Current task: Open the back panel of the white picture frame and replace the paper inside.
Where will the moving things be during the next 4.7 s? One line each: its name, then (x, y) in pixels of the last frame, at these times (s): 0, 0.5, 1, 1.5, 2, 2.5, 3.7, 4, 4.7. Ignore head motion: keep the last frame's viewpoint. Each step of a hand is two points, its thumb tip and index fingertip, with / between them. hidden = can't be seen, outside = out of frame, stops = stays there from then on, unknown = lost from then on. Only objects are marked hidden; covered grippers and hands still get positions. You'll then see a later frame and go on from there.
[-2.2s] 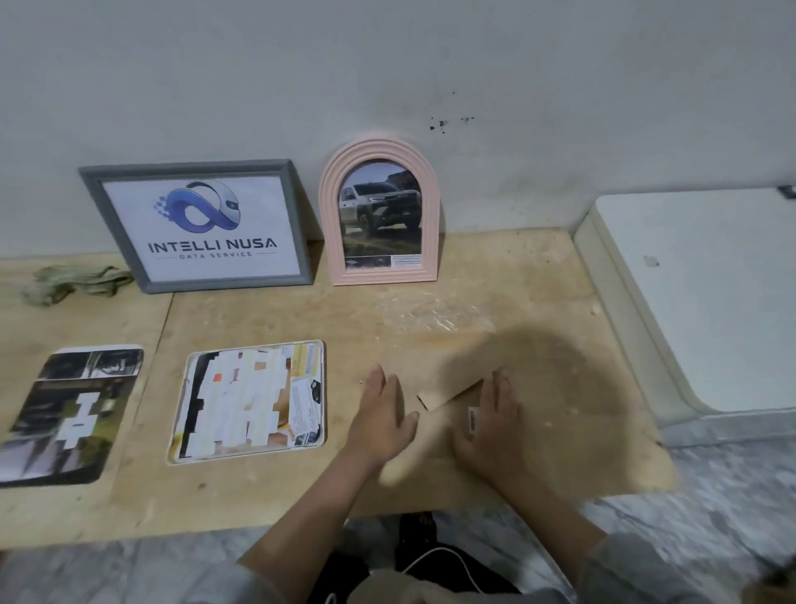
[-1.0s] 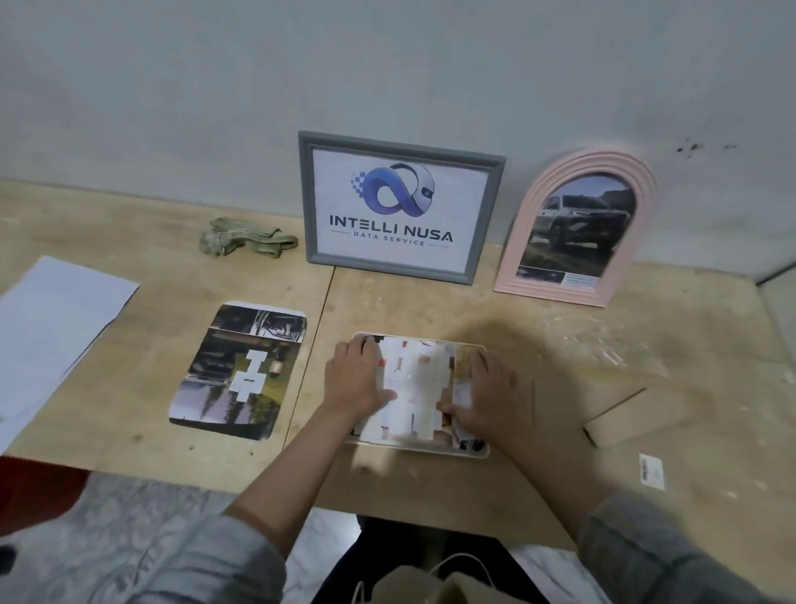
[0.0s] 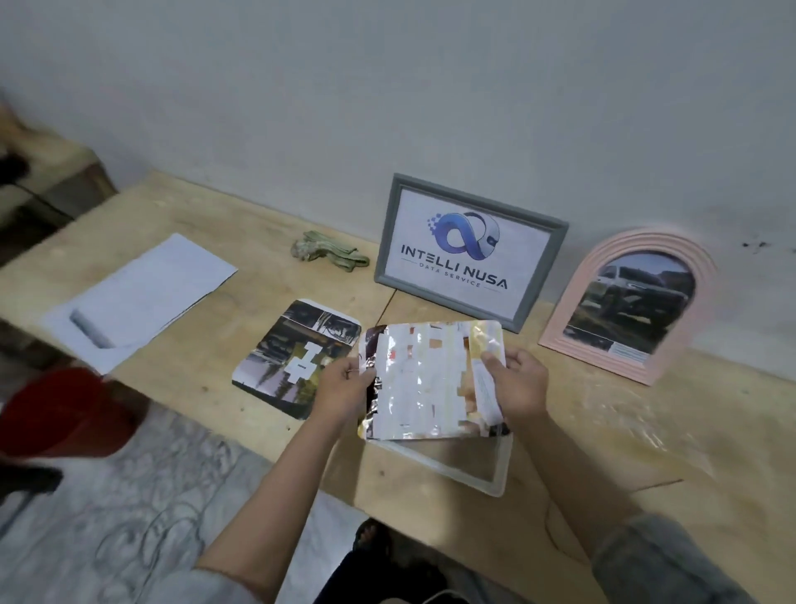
paper print with white and orange patches: (432, 380) (265, 360) (143, 311) (130, 300) (148, 300) stops
dark car brochure print: (298, 357) (298, 357) (298, 357) (298, 357) (298, 357) (288, 361) (347, 342) (416, 380) (433, 413)
left hand: (369, 370)/(365, 379) (207, 390)/(203, 393) (109, 331)/(90, 324) (133, 332)/(108, 330) (163, 342)/(138, 324) (265, 368)/(232, 367) (301, 323)/(289, 311) (384, 348)/(383, 337) (408, 420)/(417, 364)
right hand: (485, 350)/(491, 354) (328, 326)/(319, 311) (196, 281)/(189, 259) (167, 302)/(179, 278) (202, 313)/(204, 285) (303, 337)/(316, 301) (411, 318)/(406, 312) (470, 378)/(479, 364) (459, 452)/(491, 402)

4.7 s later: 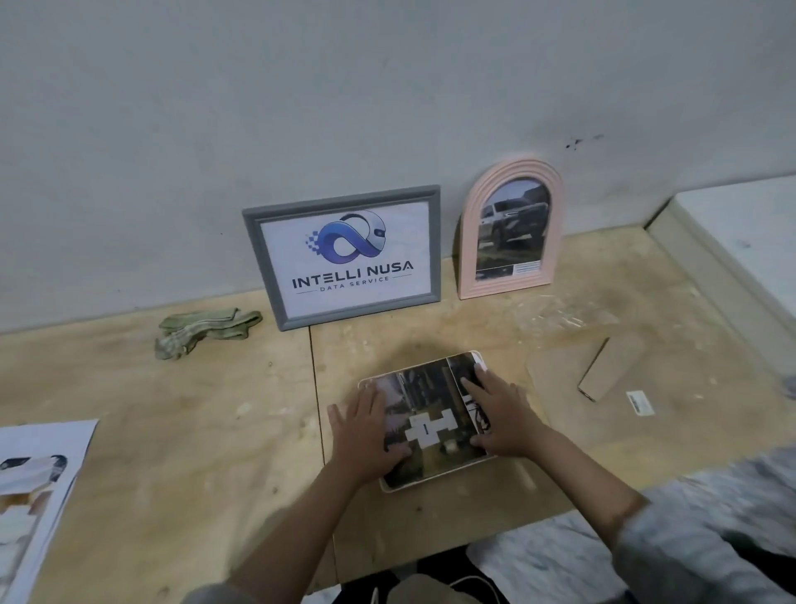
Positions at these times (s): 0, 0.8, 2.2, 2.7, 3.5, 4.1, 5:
brown back panel with stand: (599, 389) (599, 389) (575, 395) (454, 414) (437, 416) (441, 418) (441, 422)
dark car brochure print: (429, 421) (440, 417) (467, 418) hidden hidden hidden hidden
left hand: (411, 443)/(384, 385) (458, 444)/(423, 390) (562, 401)/(537, 413) (426, 428)/(394, 439) (404, 444)/(384, 428) (414, 456)/(380, 390) (387, 474)/(381, 389)
right hand: (469, 438)/(466, 376) (499, 426)/(502, 382) (613, 382)/(625, 374) (494, 408)/(513, 375) (466, 423)/(487, 390) (488, 446)/(480, 362) (505, 448)/(468, 363)

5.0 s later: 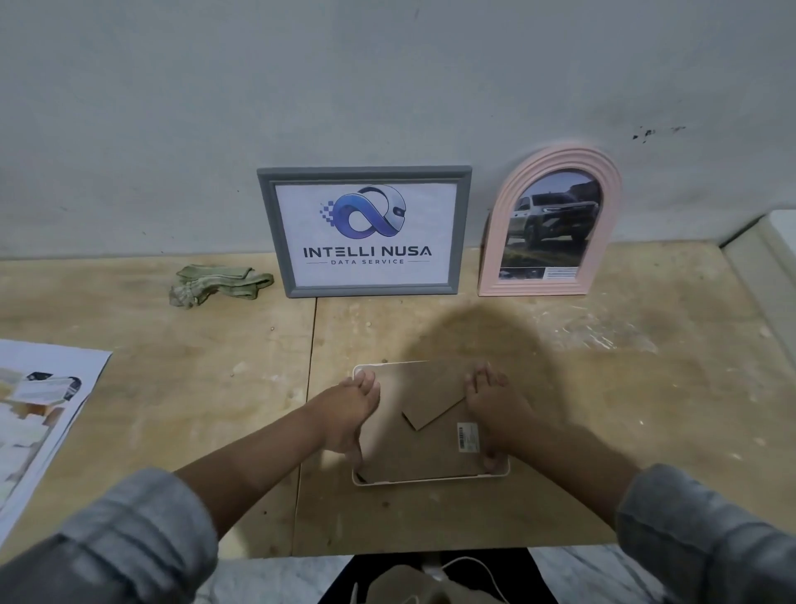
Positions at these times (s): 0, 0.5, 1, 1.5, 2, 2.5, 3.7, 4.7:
white picture frame: (429, 422) (429, 422) (429, 422) (429, 422) (429, 422) (429, 422) (431, 418) (373, 306)
left hand: (361, 462)/(374, 375) (368, 483)/(379, 377) (368, 494)/(380, 380) (380, 474)/(385, 377) (377, 466)/(411, 363) (385, 462)/(381, 363) (364, 399)/(357, 416) (311, 345)/(325, 362)
right hand: (491, 462)/(471, 365) (482, 466)/(471, 369) (480, 480)/(472, 380) (477, 446)/(461, 362) (475, 442)/(441, 364) (479, 446)/(487, 387) (480, 412)/(495, 395) (448, 295)/(430, 321)

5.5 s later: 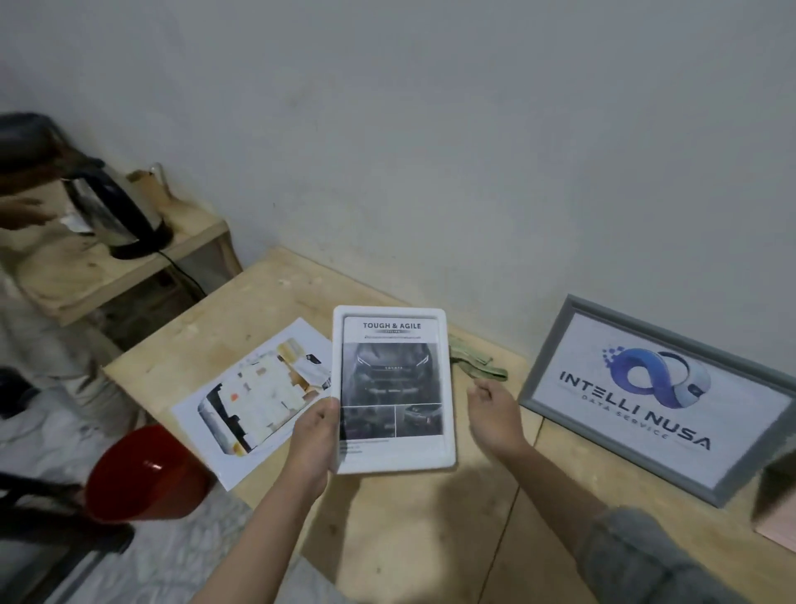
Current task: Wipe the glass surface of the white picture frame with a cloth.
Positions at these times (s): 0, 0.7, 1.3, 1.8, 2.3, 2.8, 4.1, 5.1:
white picture frame: (393, 390) (359, 345) (445, 356) (498, 379) (519, 394) (530, 391) (595, 412) (617, 402)
dark car brochure print: (392, 389) (359, 345) (445, 356) (498, 377) (519, 393) (530, 390) (595, 412) (616, 402)
green cloth: (473, 360) (449, 343) (463, 291) (511, 399) (535, 492) (557, 355) (560, 379) (629, 323)
left hand: (337, 399)/(344, 429) (304, 342)/(319, 368) (385, 349)/(401, 366) (433, 363)/(452, 379) (448, 373)/(465, 395) (446, 369)/(465, 400) (503, 381)/(525, 410) (521, 366)/(544, 396)
right hand: (471, 390)/(467, 381) (460, 358)/(452, 337) (510, 313)/(488, 279) (566, 442)/(540, 398) (592, 498)/(549, 482) (632, 412)/(587, 346) (634, 444)/(585, 365) (716, 386)/(669, 300)

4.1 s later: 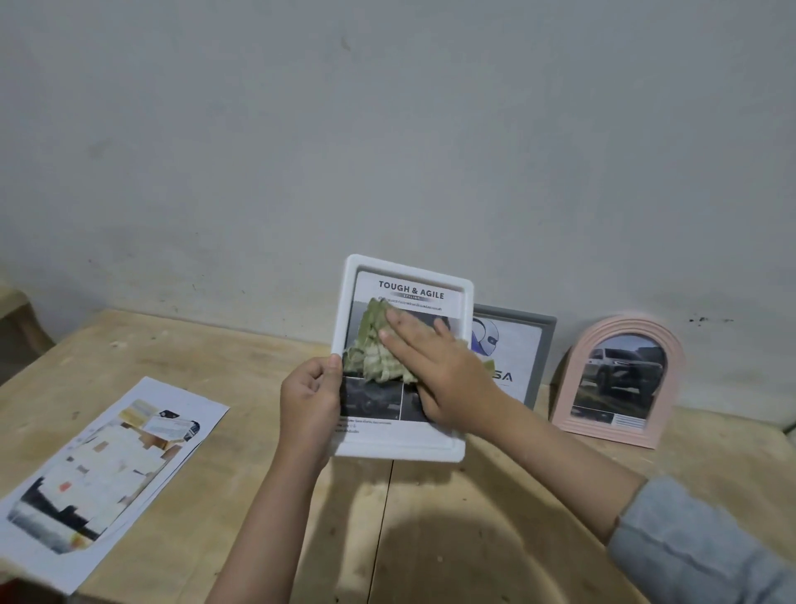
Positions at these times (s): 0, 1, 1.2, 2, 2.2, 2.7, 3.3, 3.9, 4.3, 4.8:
white picture frame: (402, 359) (416, 348) (403, 345) (421, 351) (432, 354) (404, 344) (394, 348) (358, 353) (343, 349) (405, 370)
dark car brochure print: (402, 359) (416, 348) (403, 345) (421, 351) (432, 354) (404, 343) (394, 347) (358, 351) (343, 347) (404, 373)
green cloth: (379, 345) (413, 291) (389, 339) (429, 320) (424, 301) (368, 381) (380, 400) (383, 366) (382, 408) (345, 277)
left hand: (334, 356)/(354, 372) (347, 342)/(368, 360) (340, 339)/(359, 356) (359, 339)/(372, 367) (371, 345)/(376, 369) (342, 350)/(351, 359) (331, 349)/(343, 367) (297, 358)/(312, 373) (286, 361)/(299, 370) (344, 368)/(354, 388)
right hand: (433, 374)/(389, 327) (465, 318)/(426, 269) (447, 372)/(399, 324) (463, 341)/(430, 307) (470, 339)/(438, 288) (413, 403)/(358, 365) (409, 379)/(373, 375) (428, 396)/(397, 346) (413, 418)/(384, 407) (391, 306)/(353, 263)

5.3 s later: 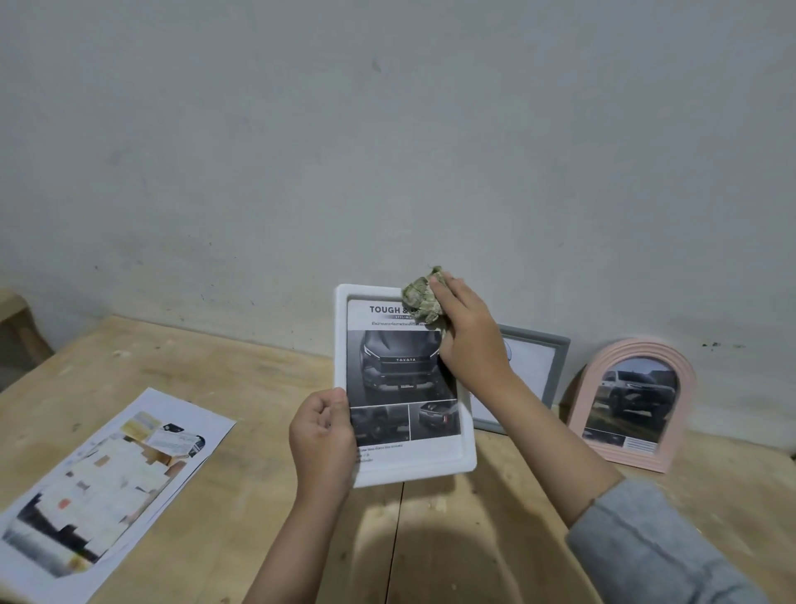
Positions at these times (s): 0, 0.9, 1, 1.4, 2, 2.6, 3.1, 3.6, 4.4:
white picture frame: (403, 384) (335, 374) (324, 370) (329, 356) (319, 358) (363, 377) (392, 396) (367, 398) (227, 405)
dark car brochure print: (402, 382) (335, 373) (324, 369) (331, 355) (319, 358) (362, 377) (392, 394) (366, 396) (227, 404)
green cloth: (425, 299) (408, 411) (408, 422) (436, 375) (365, 427) (390, 337) (327, 362) (320, 433) (343, 422)
left hand: (336, 392)/(352, 402) (280, 390)/(295, 395) (270, 388)/(284, 392) (294, 389)/(304, 395) (286, 388)/(300, 404) (321, 393)/(329, 403) (336, 395)/(345, 388) (302, 391)/(330, 400) (180, 432)/(186, 424)
right hand: (457, 330)/(436, 279) (438, 438)/(408, 393) (449, 448)/(407, 410) (464, 412)/(451, 356) (404, 468)/(373, 410) (414, 343)/(386, 314) (377, 388)/(337, 352) (358, 446)/(316, 421) (363, 419)/(341, 397)

